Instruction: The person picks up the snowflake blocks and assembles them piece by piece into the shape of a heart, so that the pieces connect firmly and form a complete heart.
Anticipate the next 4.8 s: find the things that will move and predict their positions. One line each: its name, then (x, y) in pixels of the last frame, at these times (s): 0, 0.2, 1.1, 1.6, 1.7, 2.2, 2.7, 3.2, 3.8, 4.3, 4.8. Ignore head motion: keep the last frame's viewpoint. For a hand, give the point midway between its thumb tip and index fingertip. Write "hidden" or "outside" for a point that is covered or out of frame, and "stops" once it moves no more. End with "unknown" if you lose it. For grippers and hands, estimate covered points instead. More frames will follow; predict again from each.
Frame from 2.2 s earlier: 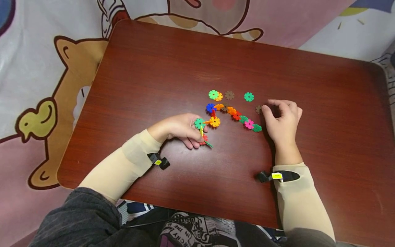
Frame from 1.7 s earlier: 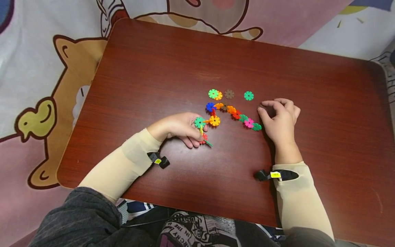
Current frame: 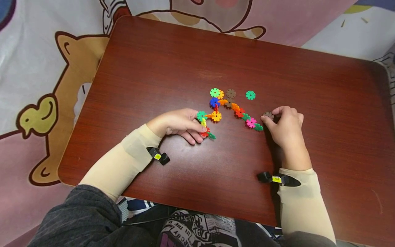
brown snowflake block: (268, 116) (271, 110) (218, 140) (216, 142) (217, 142) (216, 144) (215, 144) (213, 141) (209, 135) (208, 132) (209, 130)
right hand: (274, 115) (279, 106) (226, 135) (223, 137) (222, 136) (220, 135) (220, 135) (220, 134) (216, 136) (271, 91) (259, 98)

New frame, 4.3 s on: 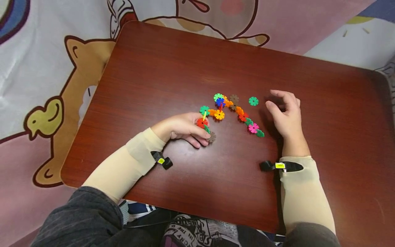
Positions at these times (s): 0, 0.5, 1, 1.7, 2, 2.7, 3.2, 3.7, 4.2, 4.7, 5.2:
multicolored snowflake block chain: (219, 115) (219, 114) (219, 114) (218, 112) (218, 112) (220, 115) (220, 115) (221, 116) (221, 115) (224, 120) (225, 121)
green snowflake block: (254, 101) (257, 105) (276, 104) (222, 139) (220, 141) (220, 144) (220, 144) (216, 142) stops
right hand: (274, 97) (262, 104) (281, 102) (226, 140) (224, 142) (222, 144) (220, 143) (218, 146) (250, 112) (244, 97) (245, 103)

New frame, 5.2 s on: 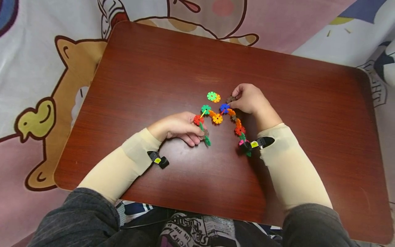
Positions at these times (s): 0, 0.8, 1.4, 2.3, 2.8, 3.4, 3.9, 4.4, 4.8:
brown snowflake block: (230, 99) (210, 151) (214, 148) (213, 146) (213, 147) (213, 146) (213, 145) (210, 147) (209, 147)
right hand: (237, 101) (216, 148) (220, 145) (218, 146) (217, 147) (216, 147) (218, 143) (229, 129) (224, 91)

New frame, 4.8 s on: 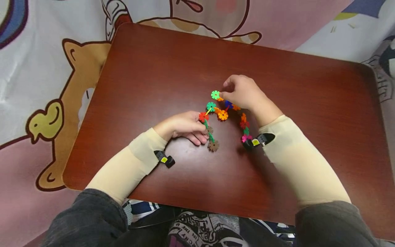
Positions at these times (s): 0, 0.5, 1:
orange-yellow snowflake block: (220, 97) (223, 94) (225, 91)

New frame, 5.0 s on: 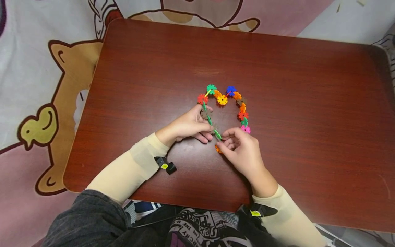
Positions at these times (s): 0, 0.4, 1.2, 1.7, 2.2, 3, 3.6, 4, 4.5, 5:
multicolored snowflake block chain: (222, 100) (223, 99) (223, 98) (224, 99) (224, 99) (223, 99) (224, 101) (225, 101) (227, 107) (223, 98)
orange-yellow snowflake block: (218, 149) (218, 145) (220, 141) (221, 141) (220, 142) (220, 141) (219, 143) (216, 145) (215, 146) (220, 139)
left hand: (217, 119) (216, 119) (215, 122) (215, 122) (215, 122) (215, 123) (215, 126) (215, 129) (212, 132) (214, 126)

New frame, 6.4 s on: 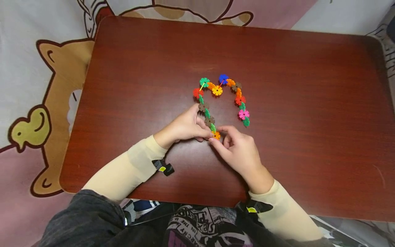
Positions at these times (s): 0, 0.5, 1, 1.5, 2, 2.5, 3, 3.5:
multicolored snowflake block chain: (217, 91) (216, 86) (216, 87) (220, 93) (222, 93) (225, 93) (229, 93) (232, 95)
light green snowflake block: (213, 128) (212, 120) (210, 120) (211, 122) stops
left hand: (215, 123) (212, 114) (211, 115) (212, 119) (213, 117) (214, 119) (214, 120) (214, 123)
right hand: (221, 134) (243, 118) (233, 123) (228, 128) stops

